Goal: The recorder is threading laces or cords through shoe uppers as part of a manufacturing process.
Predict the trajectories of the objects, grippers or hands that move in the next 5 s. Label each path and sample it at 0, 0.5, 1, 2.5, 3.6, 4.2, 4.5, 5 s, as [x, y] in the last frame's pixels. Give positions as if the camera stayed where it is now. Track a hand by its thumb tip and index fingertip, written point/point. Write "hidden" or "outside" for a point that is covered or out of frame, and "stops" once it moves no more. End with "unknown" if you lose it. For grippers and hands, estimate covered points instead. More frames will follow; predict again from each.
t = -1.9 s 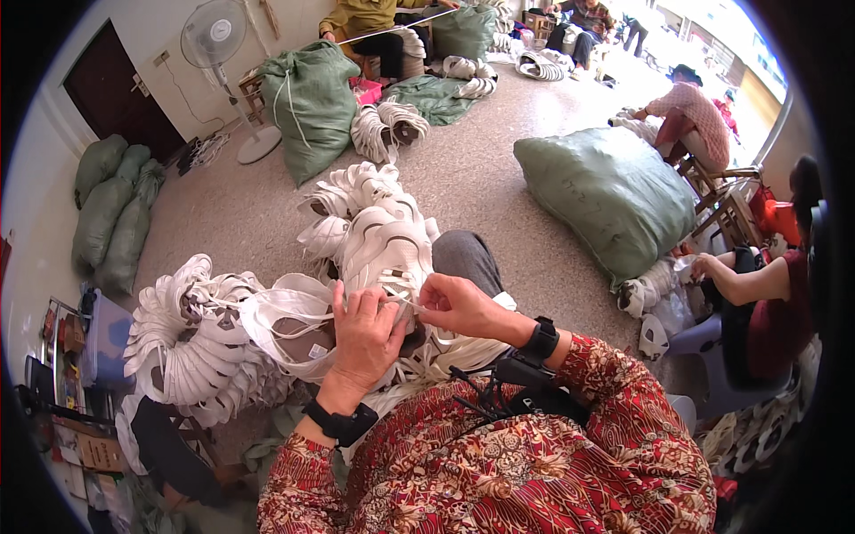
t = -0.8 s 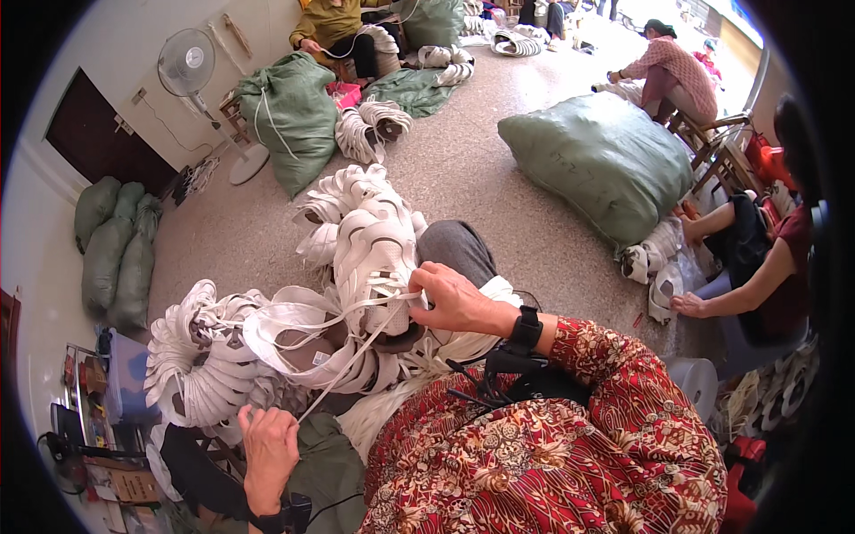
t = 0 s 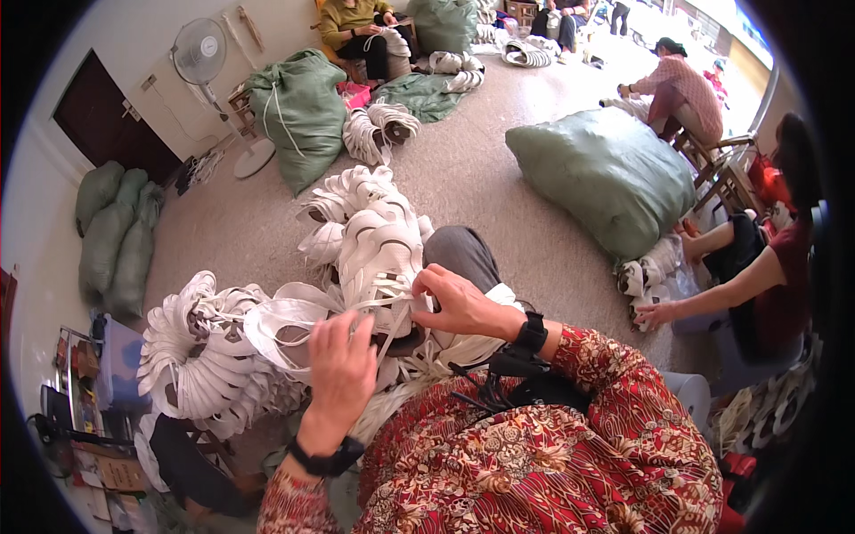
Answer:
white shoe upper with brown trim: [383, 283] [384, 267] [388, 279] [384, 264] [390, 271] stops
flat white shoelace: [389, 299] [387, 294] [408, 280] [440, 276] [404, 296] [401, 298] [400, 300] [394, 295]
left hand: [372, 350]/[367, 331] [381, 314]/[386, 289] [364, 297]/[369, 285] [361, 297]/[361, 283] [376, 290]/[375, 277] [368, 296]/[366, 279] [369, 305]/[366, 286] [374, 345]/[374, 330]
right hand: [417, 315]/[420, 292] [396, 302]/[390, 286] [494, 219]/[487, 226] [381, 299]/[390, 294] [454, 282]/[457, 282] [429, 306]/[444, 307] [440, 313]/[449, 315] [415, 297]/[420, 297]

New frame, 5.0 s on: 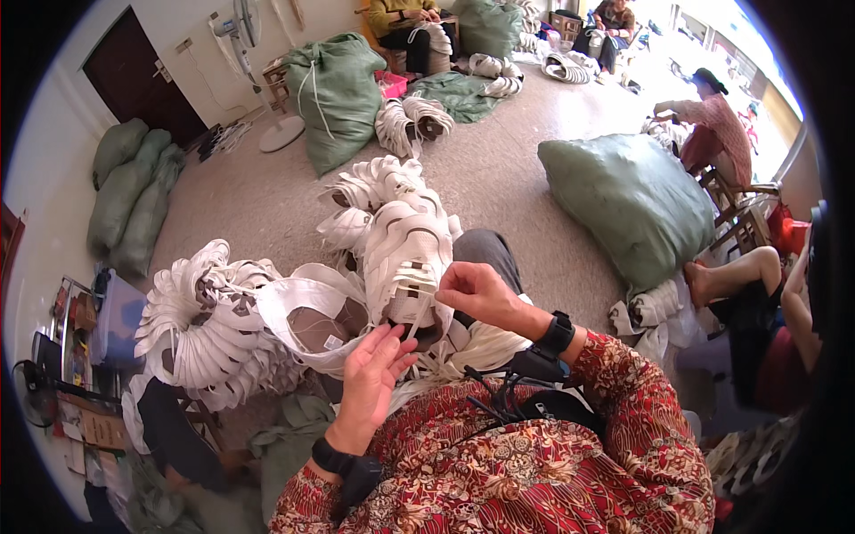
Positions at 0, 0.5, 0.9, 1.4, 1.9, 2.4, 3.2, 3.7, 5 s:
white shoe upper with brown trim: [413, 270] [414, 268] [426, 279] [422, 274] [422, 271] [428, 276] stops
flat white shoelace: [418, 291] [421, 291] [428, 302] [398, 300] [405, 293] [426, 298] [413, 299] [427, 301] [408, 303]
left hand: [391, 339]/[392, 324] [407, 311]/[413, 301] [417, 306]/[427, 298] [413, 302]/[424, 297] [404, 303]/[420, 293] [409, 305]/[419, 295] [412, 306]/[422, 296] [412, 304]/[419, 296] [417, 309]/[410, 291]
right hand: [440, 296]/[444, 296] [441, 300]/[447, 307] [449, 326]/[453, 330] [404, 303]/[407, 313] [414, 297]/[427, 304] [476, 296]/[481, 297] [424, 305]/[433, 303] [470, 318]/[474, 315] [418, 296]/[421, 291]

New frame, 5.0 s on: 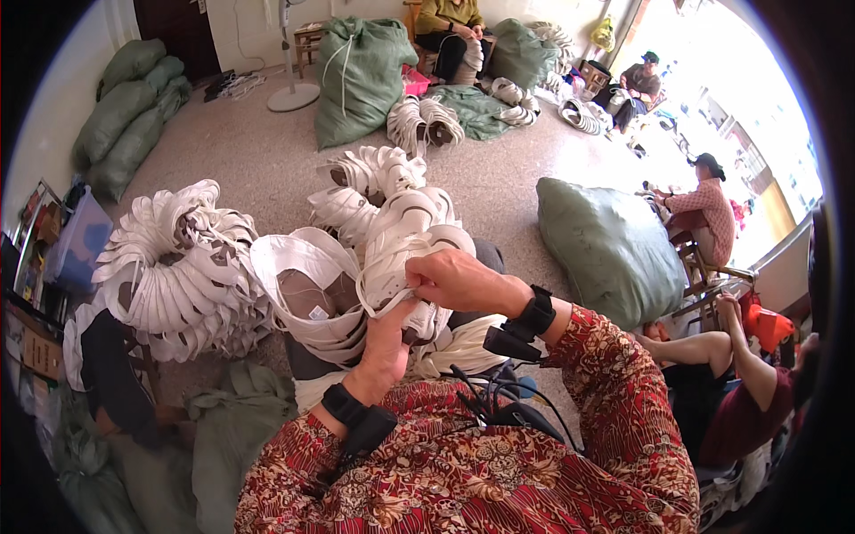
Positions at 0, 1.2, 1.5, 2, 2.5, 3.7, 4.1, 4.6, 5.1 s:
flat white shoelace: [407, 291] [437, 299] [430, 289] [428, 297] [429, 289] [443, 301] [440, 288] [423, 287] [425, 283]
left hand: [414, 299]/[407, 281] [407, 300]/[415, 291] [402, 301]/[411, 293] [399, 300]/[408, 289] [424, 347]/[430, 349] [391, 335]/[387, 323] [411, 320]/[411, 310] [404, 303]/[410, 292] [406, 307]/[416, 301]
right hand: [420, 287]/[423, 282] [554, 335]/[554, 334] [460, 294]/[458, 290] [471, 323]/[473, 334] [459, 284]/[438, 300] [673, 265]/[667, 260] [530, 273]/[516, 269] [436, 300]/[434, 307] [433, 304]/[434, 312]

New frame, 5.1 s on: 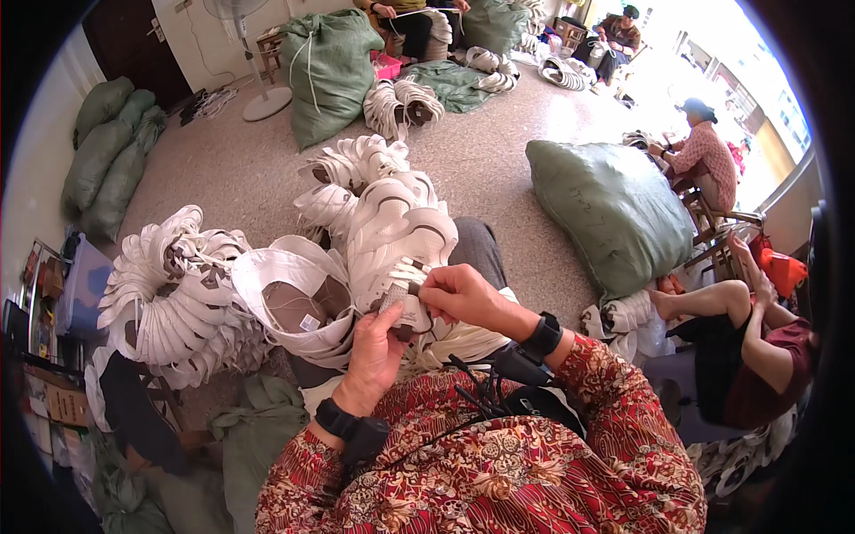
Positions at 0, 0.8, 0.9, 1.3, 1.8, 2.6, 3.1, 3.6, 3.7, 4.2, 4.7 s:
flat white shoelace: [412, 275] [399, 283] [398, 281] [386, 276] [396, 276] [406, 284] [415, 284] [419, 285] [419, 287] [412, 281] [406, 278]
left hand: [396, 303]/[406, 294] [413, 310]/[412, 295] [413, 309]/[412, 295] [412, 310]/[412, 296] [411, 346]/[412, 353] [300, 240]/[307, 238] [299, 269]/[290, 243] [425, 318]/[424, 302] [427, 320]/[424, 302] [423, 308]/[418, 299] [428, 308]/[418, 287]
right hand: [422, 296]/[425, 304] [412, 286]/[417, 278] [411, 287]/[418, 280] [376, 255]/[385, 251] [330, 161]/[330, 155] [446, 314]/[450, 320] [481, 292]/[473, 307] [640, 235]/[634, 252] [653, 231]/[644, 239] [456, 297]/[450, 299] [455, 280]/[451, 284]

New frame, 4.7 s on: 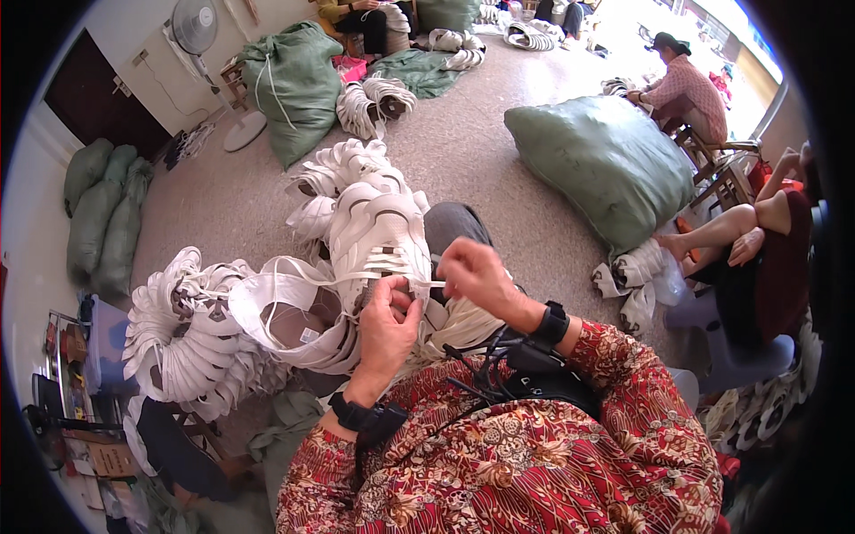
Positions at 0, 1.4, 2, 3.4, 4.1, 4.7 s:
left hand: [420, 300]/[406, 282] [411, 290]/[414, 280] [350, 343]/[349, 342] [354, 314]/[342, 299] [363, 284]/[367, 262] [354, 282]/[359, 273]
right hand: [441, 268]/[439, 272] [421, 293]/[431, 278] [421, 283]/[425, 270] [427, 293]/[423, 277] [387, 272]/[384, 261] [482, 198]/[472, 207]

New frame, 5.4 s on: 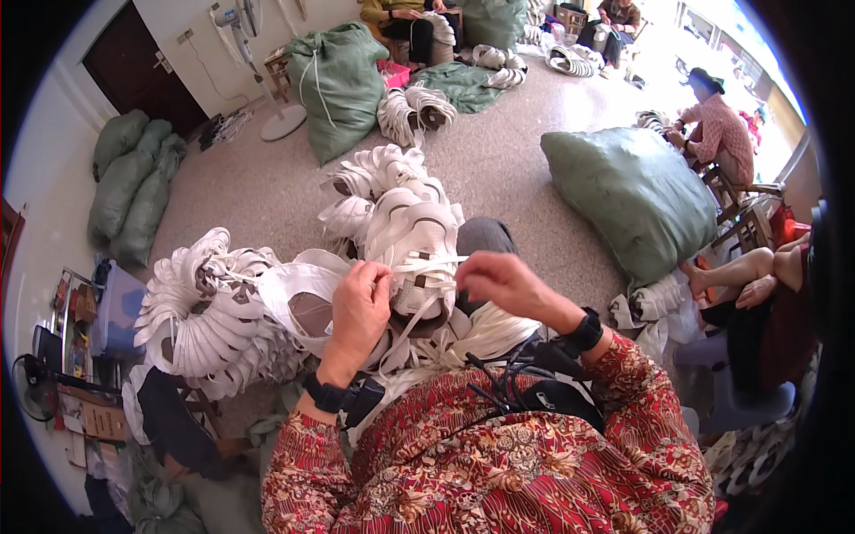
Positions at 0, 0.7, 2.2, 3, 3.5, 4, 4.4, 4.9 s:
flat white shoelace: [422, 270] [429, 259] [417, 294] [429, 299] [425, 294] [420, 281] [424, 270] [426, 283]
left hand: [388, 277]/[388, 275] [373, 292]/[373, 280] [390, 291]/[381, 267] [423, 294]/[426, 284] [381, 286]/[396, 278] [259, 274]/[265, 267] [340, 277]/[336, 282] [381, 279]/[381, 279]
right hand: [471, 280]/[461, 276] [390, 280]/[385, 289] [465, 339]/[469, 348] [463, 349]/[462, 351] [475, 340]/[471, 343] [564, 264]/[551, 279] [611, 208]/[596, 198] [514, 253]/[508, 258]

